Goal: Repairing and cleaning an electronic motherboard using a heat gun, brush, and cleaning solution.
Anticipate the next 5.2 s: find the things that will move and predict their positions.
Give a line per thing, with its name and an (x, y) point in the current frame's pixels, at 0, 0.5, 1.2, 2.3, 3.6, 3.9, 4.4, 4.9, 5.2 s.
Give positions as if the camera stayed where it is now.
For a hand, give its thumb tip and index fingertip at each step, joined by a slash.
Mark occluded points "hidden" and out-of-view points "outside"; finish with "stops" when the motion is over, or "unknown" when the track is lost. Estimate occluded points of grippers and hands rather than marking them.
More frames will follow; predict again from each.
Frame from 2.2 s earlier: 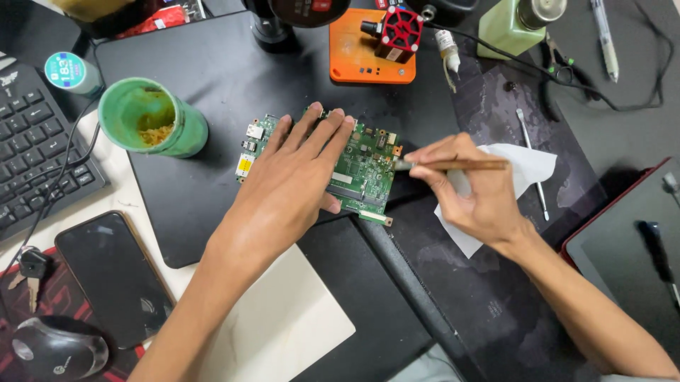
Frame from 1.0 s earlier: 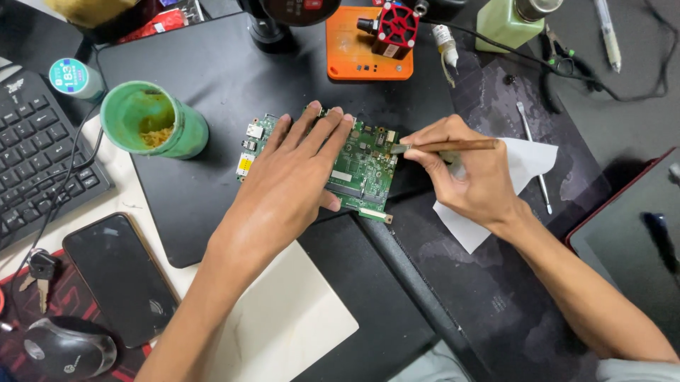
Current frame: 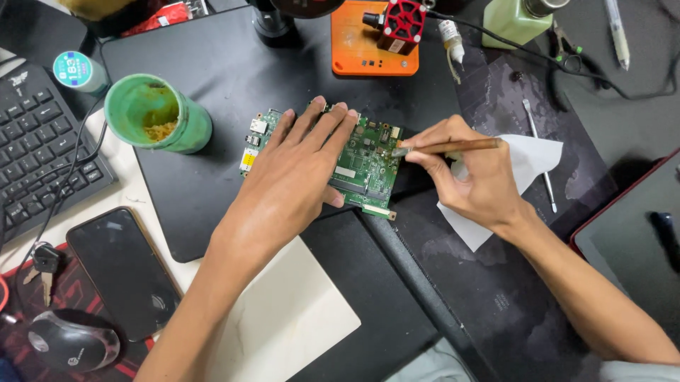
wooden-handled brush: (447, 146) (453, 163) (581, 153) (553, 196) stops
white tissue: (514, 172) (514, 172) (514, 172) (471, 192) (423, 173) (423, 170) (436, 161) (507, 127) (507, 127)
left hand: (332, 198)/(352, 112) (333, 200)/(353, 113) (336, 200)/(356, 115) (333, 205)/(347, 117) (335, 200)/(346, 113) (336, 201)/(347, 112) (342, 197)/(346, 111) (346, 199)/(344, 111) (347, 195)/(340, 109)
right hand: (411, 163)/(416, 152) (422, 161)/(428, 151) (555, 175)/(573, 160) (457, 187)/(454, 172) (407, 176)/(386, 155) (409, 170)/(392, 155) (417, 162)/(407, 149) (419, 78)/(446, 40) (400, 65)/(418, 10)

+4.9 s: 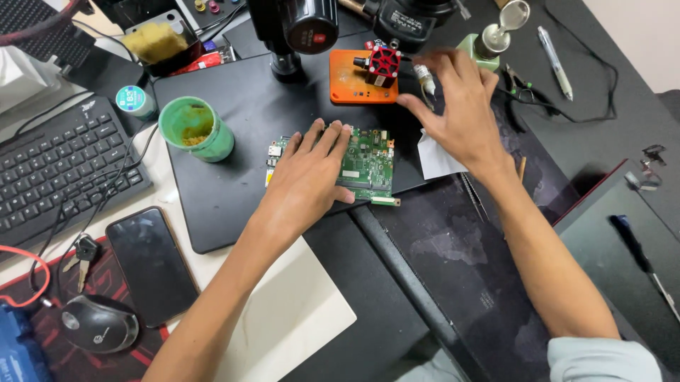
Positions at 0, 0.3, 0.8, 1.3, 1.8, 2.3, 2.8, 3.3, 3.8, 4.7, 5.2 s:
small red and black fan module with cable: (382, 65) (385, 69) (406, 122) (417, 115) (390, 140) (391, 138) (390, 139) (392, 141) (410, 126) (401, 138) (400, 136)
left hand: (348, 201)/(344, 127) (350, 198)/(341, 126) (348, 198)/(341, 126) (348, 198)/(341, 125) (348, 195)/(342, 124) (348, 198)/(342, 125) (348, 196)/(340, 122) (352, 196)/(343, 124) (406, 212)/(395, 153) (400, 206)/(383, 155) (399, 202)/(383, 150)
right hand: (402, 101)/(420, 72) (387, 93)/(397, 53) (408, 150)/(398, 105) (416, 135)/(410, 91) (393, 168)/(379, 127) (392, 161)/(381, 120) (391, 165)/(377, 122) (393, 165)/(381, 123) (410, 147)/(405, 104) (403, 159)/(393, 118) (400, 158)/(391, 115)

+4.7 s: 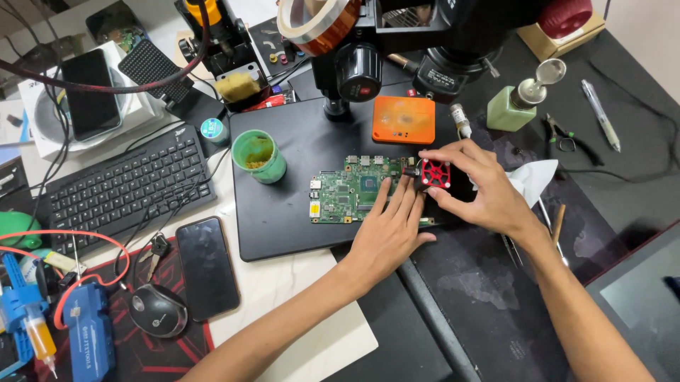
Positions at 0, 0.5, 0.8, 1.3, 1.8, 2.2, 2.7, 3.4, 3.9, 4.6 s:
small red and black fan module with cable: (433, 173) (433, 171) (433, 169) (439, 154) (435, 167) (429, 174) (425, 180) stops
left hand: (434, 239)/(419, 189) (433, 235)/(419, 184) (434, 236)/(419, 185) (437, 236)/(423, 179) (405, 170)/(391, 166) (402, 172)/(394, 174) (397, 162)/(382, 190) (410, 179)/(400, 164) (418, 197)/(416, 157) (418, 198)/(424, 158)
right hand: (435, 193)/(426, 155) (432, 191)/(425, 153) (432, 189)/(425, 152) (435, 175)/(432, 135) (435, 190)/(425, 148) (432, 197)/(418, 157) (425, 202)/(415, 165) (425, 201)/(416, 162) (436, 199)/(435, 144) (454, 174)/(440, 165)

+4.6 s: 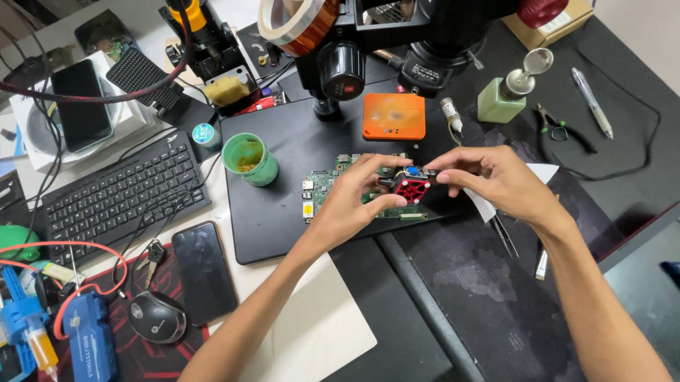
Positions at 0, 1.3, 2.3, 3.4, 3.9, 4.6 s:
right hand: (442, 177)/(428, 169) (421, 209)/(410, 161) (421, 211)/(416, 154) (421, 214)/(416, 157) (422, 213)/(416, 158) (441, 184)/(434, 168)

